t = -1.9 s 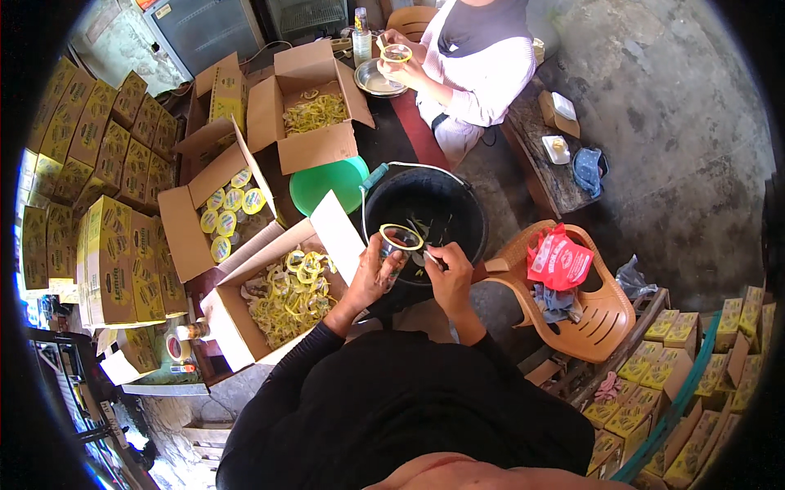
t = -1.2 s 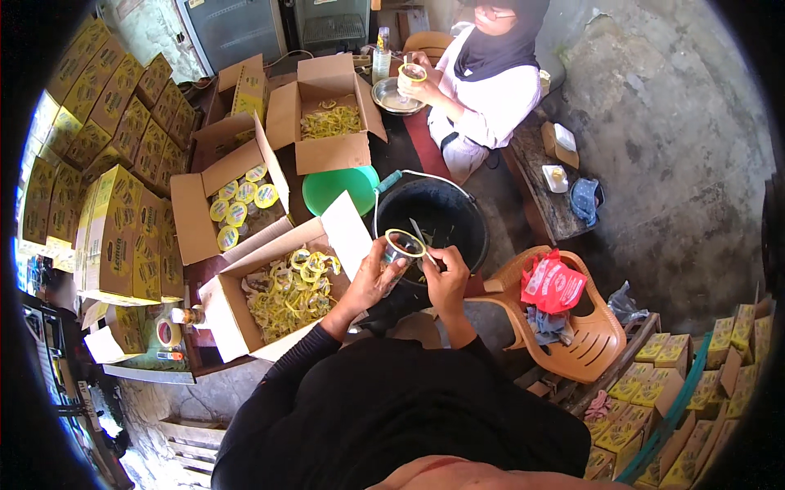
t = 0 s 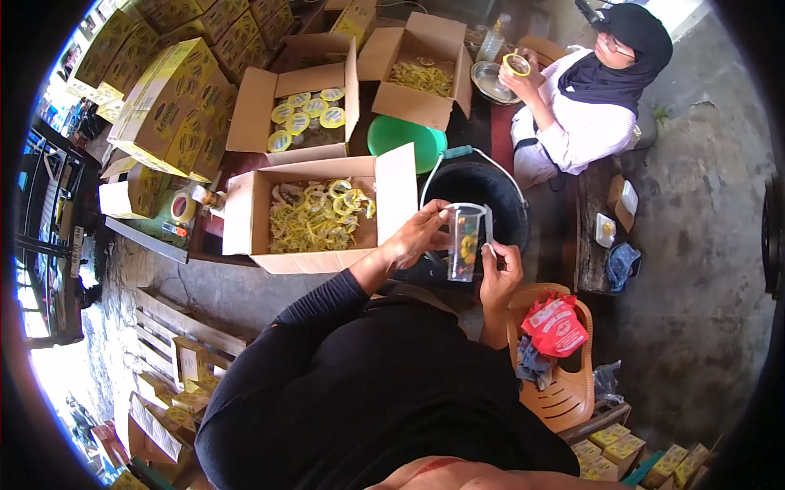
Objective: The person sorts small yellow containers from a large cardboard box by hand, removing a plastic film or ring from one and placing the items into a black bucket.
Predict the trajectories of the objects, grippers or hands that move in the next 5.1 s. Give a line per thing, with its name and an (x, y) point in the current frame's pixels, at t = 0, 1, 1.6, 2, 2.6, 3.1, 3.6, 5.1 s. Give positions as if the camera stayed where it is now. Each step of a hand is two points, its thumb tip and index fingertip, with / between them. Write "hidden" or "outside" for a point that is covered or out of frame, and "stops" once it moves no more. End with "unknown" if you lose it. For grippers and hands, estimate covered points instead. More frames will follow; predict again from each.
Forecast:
small knife: (489, 233) (482, 232) (477, 226) (478, 220) (476, 218) (471, 218) (479, 215) (502, 221)
clear plastic cup with yellow rim: (465, 241) (464, 235) (456, 235) (458, 232) (463, 233) (459, 232) (467, 234) (463, 194)
left hand: (444, 211)/(454, 212) (468, 225)/(465, 226) (458, 228)/(456, 228) (460, 230)/(459, 227) (462, 226)/(461, 225) (463, 228)/(461, 226) (468, 222)/(467, 221) (464, 217)/(453, 200)
right hand: (485, 247)/(490, 245) (482, 243)/(484, 235) (480, 237)/(484, 233) (482, 235)/(486, 230) (481, 231)/(485, 227) (475, 229)/(480, 225) (481, 227)/(486, 223) (506, 237)/(512, 231)

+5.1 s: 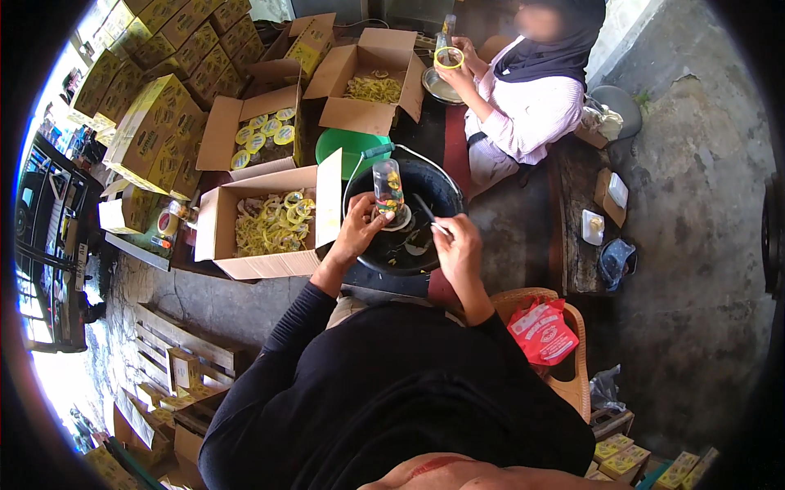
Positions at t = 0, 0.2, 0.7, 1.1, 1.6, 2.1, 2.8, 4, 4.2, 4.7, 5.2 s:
small knife: (429, 214) (444, 245) (426, 217) (408, 198) (391, 203) (406, 207) (402, 222) (400, 214) stops
clear plastic cup with yellow rim: (389, 191) (372, 189) (359, 197) (365, 204) (376, 231) (365, 221) (377, 226) (374, 223) (386, 225) (378, 224) (377, 229)
left hand: (389, 214)/(382, 198) (381, 211)/(378, 197) (353, 197)/(371, 193) (364, 217)/(372, 196) (371, 255)/(351, 201) (387, 237)/(366, 209) (393, 237)/(374, 214) (390, 232)/(379, 212) (398, 238)/(387, 214) (389, 231)/(373, 213) (388, 234)/(375, 217)
right hand: (436, 231)/(440, 224) (453, 251)/(454, 246) (432, 234)/(436, 227) (408, 216)/(406, 213) (403, 215)/(402, 212) (415, 223)/(418, 219) (405, 236)/(410, 234) (405, 234)/(410, 229) (410, 229)/(416, 225) (408, 241)/(413, 233) (406, 233)/(411, 229)

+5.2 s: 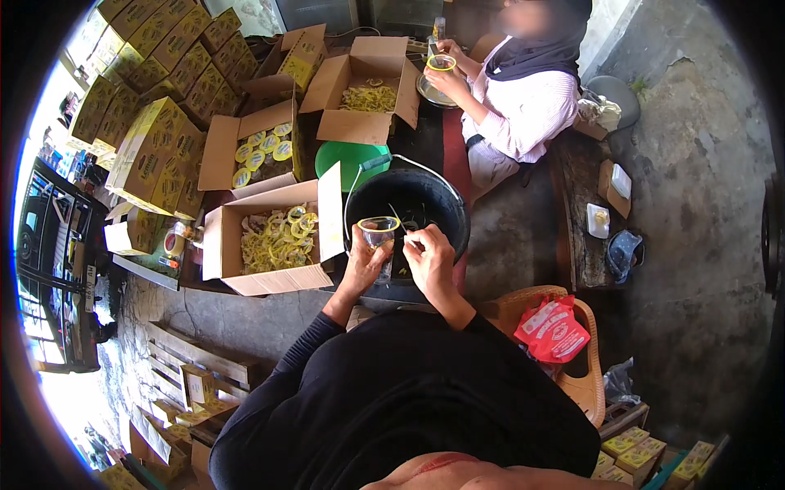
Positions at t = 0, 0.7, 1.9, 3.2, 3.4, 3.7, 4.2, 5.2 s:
small knife: (401, 224) (415, 235) (426, 229) (290, 226) (290, 237) (283, 235) (274, 235) (333, 235)
clear plastic cup with yellow rim: (379, 240) (385, 231) (341, 242) (161, 221) (186, 230) stops
left hand: (390, 244)/(376, 228) (394, 243)/(382, 217) (357, 259)/(346, 229) (187, 228)/(188, 226) (204, 227)/(205, 224) (206, 230)/(201, 215) (257, 184)/(246, 171) (238, 175)/(229, 151)
right hand: (407, 242)/(412, 239) (419, 249)/(423, 244) (433, 242)/(437, 239) (294, 240)/(296, 235) (292, 249)/(294, 244) (285, 248)/(287, 244) (276, 245)/(279, 242) (337, 250)/(338, 244)

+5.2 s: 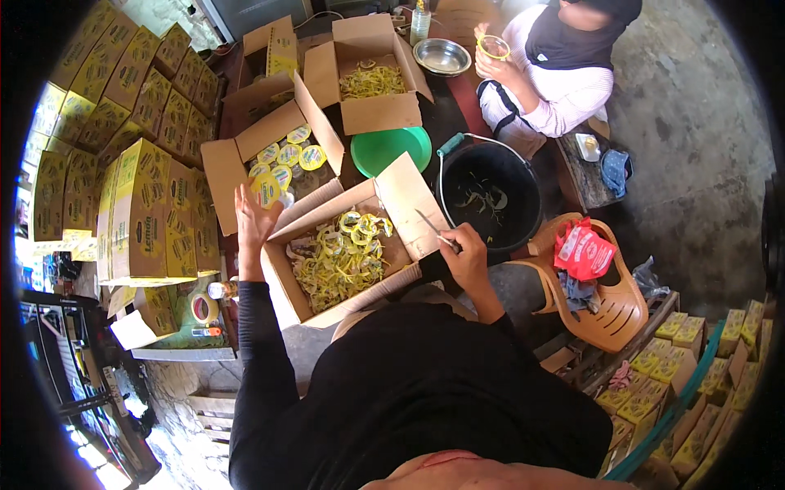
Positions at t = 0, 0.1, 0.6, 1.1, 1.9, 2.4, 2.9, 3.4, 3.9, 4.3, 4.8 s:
small knife: (434, 229) (442, 223) (499, 189) (526, 196) (513, 186) (504, 193) (516, 203) (519, 213) stops
plastic cup with yellow lid: (270, 191) (278, 188) (429, 200) (489, 198) (486, 198) (480, 200) (472, 201) (455, 214) (452, 224) (464, 219) (465, 227)
left hand: (276, 203)/(254, 178) (282, 199)/(260, 170) (440, 222)/(422, 182) (488, 219)/(486, 179) (480, 214)/(480, 180) (478, 212)/(479, 184) (469, 217)/(474, 186) (448, 226)/(451, 201) (440, 229)/(443, 211) (462, 232)/(451, 218) (465, 235)/(454, 225)
right hand: (443, 243)/(446, 237) (451, 237)/(454, 230) (511, 200)/(513, 195) (539, 202)/(535, 193) (531, 189)/(529, 185) (517, 198)/(514, 195) (529, 208)/(529, 204) (531, 220)/(530, 216) stops

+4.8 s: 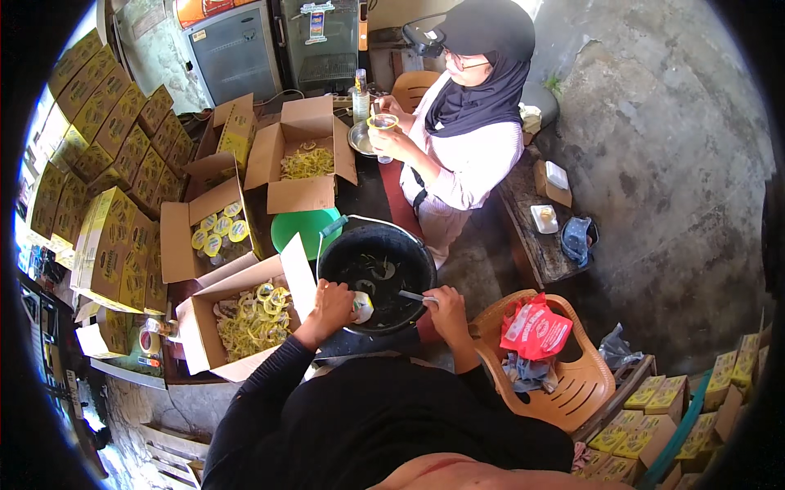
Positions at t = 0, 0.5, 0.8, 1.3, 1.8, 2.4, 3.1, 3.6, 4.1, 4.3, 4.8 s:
small knife: (415, 296) (416, 290) (394, 293) (383, 290) (376, 295) (381, 292) (382, 296) (376, 303) (373, 298) stops
plastic cup with yellow lid: (356, 306) (363, 295) (359, 282) (355, 287) (351, 288) (357, 280) (348, 284) (352, 293) (349, 294) stops
left hand: (358, 315)/(347, 304) (358, 310)/(357, 282) (362, 301)/(353, 268) (366, 297)/(350, 271) (360, 303)/(346, 277) (360, 298)/(347, 266) (353, 299)/(341, 270) (358, 306)/(347, 277) (359, 309)/(345, 282) (355, 307)/(345, 284) (357, 307)/(351, 289)
right hand: (425, 302)/(426, 296) (427, 297)/(427, 292) (408, 297)/(406, 291) (406, 298)/(401, 292) (397, 299)/(394, 296) (402, 302)/(397, 297) (398, 305)/(394, 299) (389, 309)/(383, 304) (386, 307)/(383, 303) (388, 303)/(385, 299) (389, 301)/(387, 299)

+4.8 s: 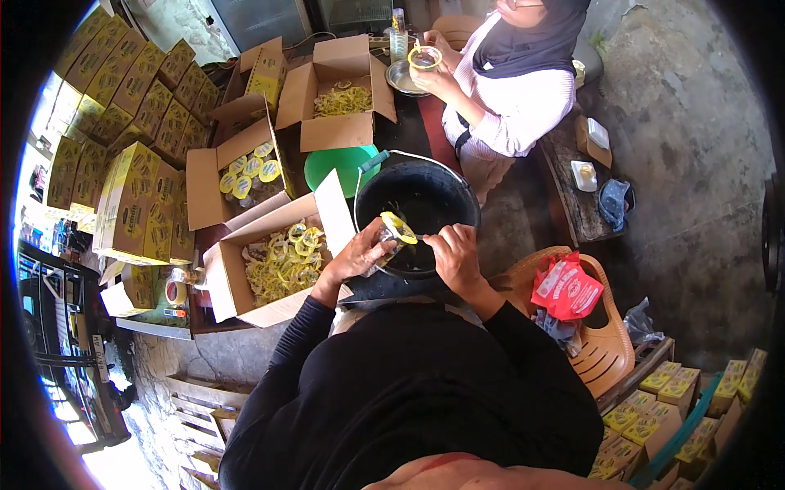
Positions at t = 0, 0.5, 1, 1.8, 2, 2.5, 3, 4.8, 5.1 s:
small knife: (418, 236) (422, 235) (419, 231) (420, 230) (417, 234) (421, 226) (418, 234) (409, 223) (435, 201)
plastic cup with yellow lid: (389, 238) (390, 238) (386, 227) (386, 223) (387, 229) (387, 222) (386, 233) (359, 226) (300, 234)
left hand: (396, 248)/(391, 229) (400, 256)/(398, 227) (397, 249)/(385, 217) (390, 242)/(385, 216) (391, 247)/(390, 224) (389, 243)/(380, 219) (389, 245)/(387, 234) (363, 247)/(358, 221) (308, 246)/(297, 226)
right hand: (431, 242)/(428, 241) (435, 240)/(433, 237) (437, 235)/(434, 233) (437, 235)/(434, 232) (432, 238)/(429, 235) (434, 235)/(430, 230) (432, 239)/(429, 235) (430, 232)/(428, 227) (456, 218)/(457, 212)

